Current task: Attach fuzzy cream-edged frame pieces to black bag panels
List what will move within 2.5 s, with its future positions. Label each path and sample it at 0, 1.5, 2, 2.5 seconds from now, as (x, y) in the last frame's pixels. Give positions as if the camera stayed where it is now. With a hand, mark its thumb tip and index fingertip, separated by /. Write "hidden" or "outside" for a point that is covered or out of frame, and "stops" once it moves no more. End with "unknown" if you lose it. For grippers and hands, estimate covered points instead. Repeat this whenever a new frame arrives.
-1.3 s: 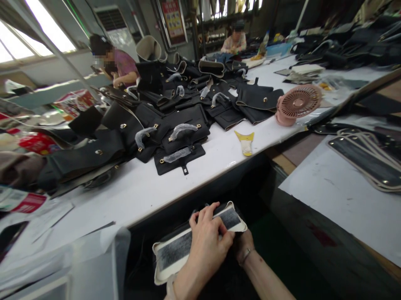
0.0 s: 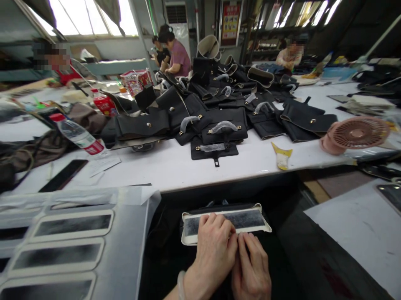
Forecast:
right hand: (235, 254)/(241, 237) (197, 264)/(193, 243) (194, 264)/(189, 242) (211, 265)/(209, 243)

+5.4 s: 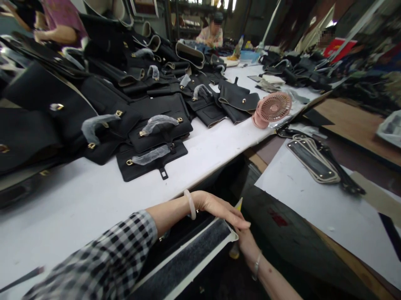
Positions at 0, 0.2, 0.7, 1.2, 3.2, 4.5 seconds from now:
yellow scraper tool: (237, 227) (269, 246) (248, 251) (243, 247) (244, 230) (222, 204)
left hand: (250, 232)/(248, 233) (234, 245)/(248, 230) (233, 240)/(245, 213) (236, 237)/(243, 209) (219, 213)/(224, 215) (217, 214)/(216, 227)
right hand: (234, 222)/(232, 219) (262, 237)/(253, 233) (244, 246)/(248, 259) (241, 247)/(243, 256) (232, 226)/(227, 217) (216, 204)/(219, 208)

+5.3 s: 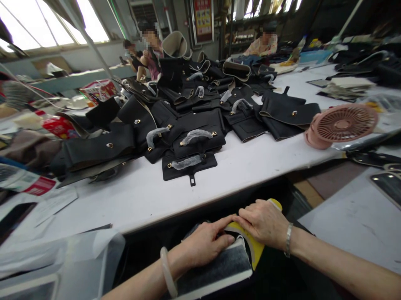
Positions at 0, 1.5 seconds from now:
cream-edged fuzzy frame piece: (210, 271) (198, 274)
yellow scraper tool: (254, 238) (261, 270)
left hand: (232, 238)/(237, 216) (234, 238)/(239, 247)
right hand: (235, 216)/(245, 223) (244, 237)/(252, 253)

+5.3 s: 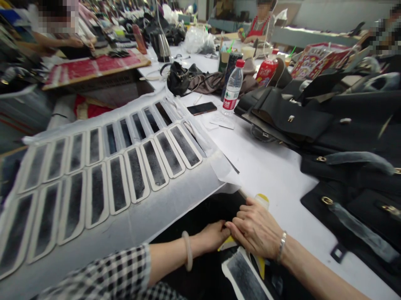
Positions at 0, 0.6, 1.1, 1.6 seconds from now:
cream-edged fuzzy frame piece: (247, 279) (248, 285) (248, 288) outside
yellow scraper tool: (252, 233) (256, 239) (259, 249) (263, 273)
left hand: (234, 224)/(235, 231) (233, 247)/(229, 255) (237, 246)/(232, 253) (242, 238)/(245, 257)
right hand: (228, 224)/(239, 233) (230, 222)/(240, 235) (234, 224)/(243, 240) (240, 233)/(246, 253)

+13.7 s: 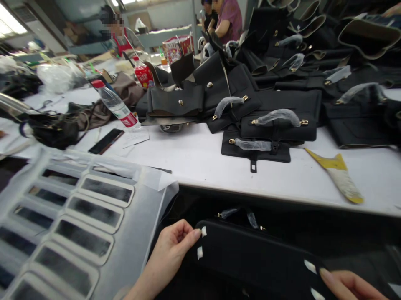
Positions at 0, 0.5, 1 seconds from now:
black base panel with white tabs: (258, 262) (250, 253) (252, 262)

